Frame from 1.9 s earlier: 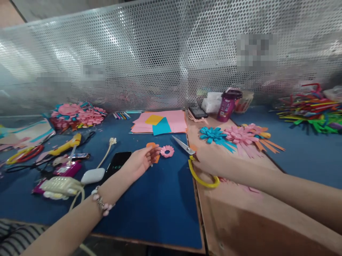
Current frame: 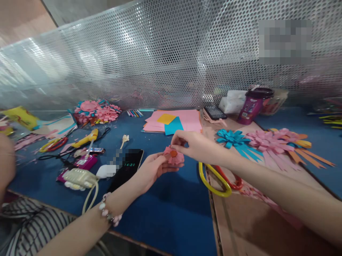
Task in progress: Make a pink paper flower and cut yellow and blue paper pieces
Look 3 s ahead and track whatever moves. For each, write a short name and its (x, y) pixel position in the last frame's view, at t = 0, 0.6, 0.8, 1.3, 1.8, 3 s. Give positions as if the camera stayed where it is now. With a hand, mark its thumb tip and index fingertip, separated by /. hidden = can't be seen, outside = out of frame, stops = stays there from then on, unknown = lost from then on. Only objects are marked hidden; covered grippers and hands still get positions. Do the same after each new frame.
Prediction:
left hand: (171, 154)/(180, 156) (171, 152)/(178, 154) (171, 152)/(179, 155) (170, 152)/(177, 158) (167, 152)/(169, 153) (167, 150)/(167, 150)

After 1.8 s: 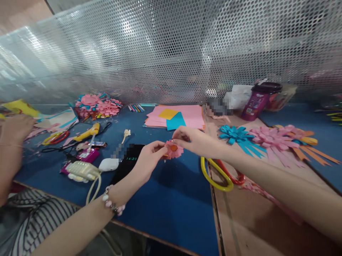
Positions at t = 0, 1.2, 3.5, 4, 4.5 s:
small orange paper circle: (174, 148) (173, 146) hidden (180, 152) (181, 136)
pink paper flower ring: (174, 149) (173, 146) (184, 157) (184, 157) (181, 152)
yellow hot glue gun: (88, 132) (88, 132) (215, 103) (239, 148) (253, 159)
left hand: (169, 146)/(171, 147) (169, 145)/(170, 144) (213, 112)/(218, 121) (151, 142)/(170, 157) (185, 159)/(186, 139)

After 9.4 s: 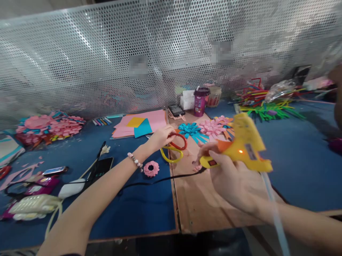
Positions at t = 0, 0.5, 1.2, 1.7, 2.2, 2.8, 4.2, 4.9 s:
large scissors with red and yellow handles: (171, 145) (170, 145) (174, 140) (164, 138) stops
small orange paper circle: hidden hidden hidden hidden hidden hidden (133, 155) (143, 164)
yellow hot glue gun: (243, 146) (242, 145) (240, 143) (222, 138) (194, 140) (181, 142) (176, 153) (172, 161)
left hand: (175, 136)/(176, 135) (174, 135)/(176, 134) (178, 130)/(178, 131) (196, 150)/(200, 147) (187, 149)/(191, 143) (168, 144)/(169, 144) (144, 172)/(138, 156) (146, 186)/(144, 166)

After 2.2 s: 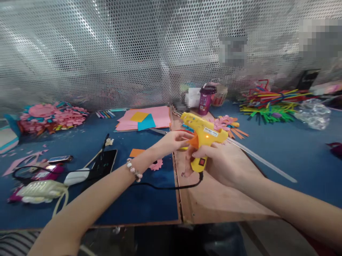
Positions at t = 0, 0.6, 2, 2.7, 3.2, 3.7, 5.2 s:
small orange paper circle: hidden hidden (138, 148) (147, 157) stops
yellow hot glue gun: (203, 135) (189, 137) (181, 148) (177, 156) (175, 156) hidden (176, 154)
left hand: (193, 145)/(197, 139) (175, 138)/(176, 138) (149, 165)/(143, 149) (150, 179)/(148, 159) stops
right hand: (195, 157)/(192, 156) (182, 158)/(181, 159) (179, 162)/(178, 164) (178, 172)/(180, 171) (178, 171)/(179, 172) unknown

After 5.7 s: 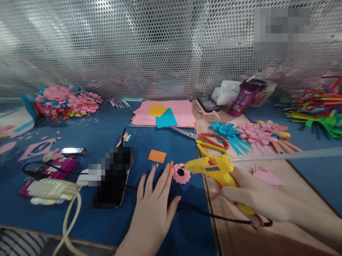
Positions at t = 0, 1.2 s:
yellow hot glue gun: (215, 169) (221, 173)
right hand: (220, 191)/(224, 187) (226, 195)/(232, 197)

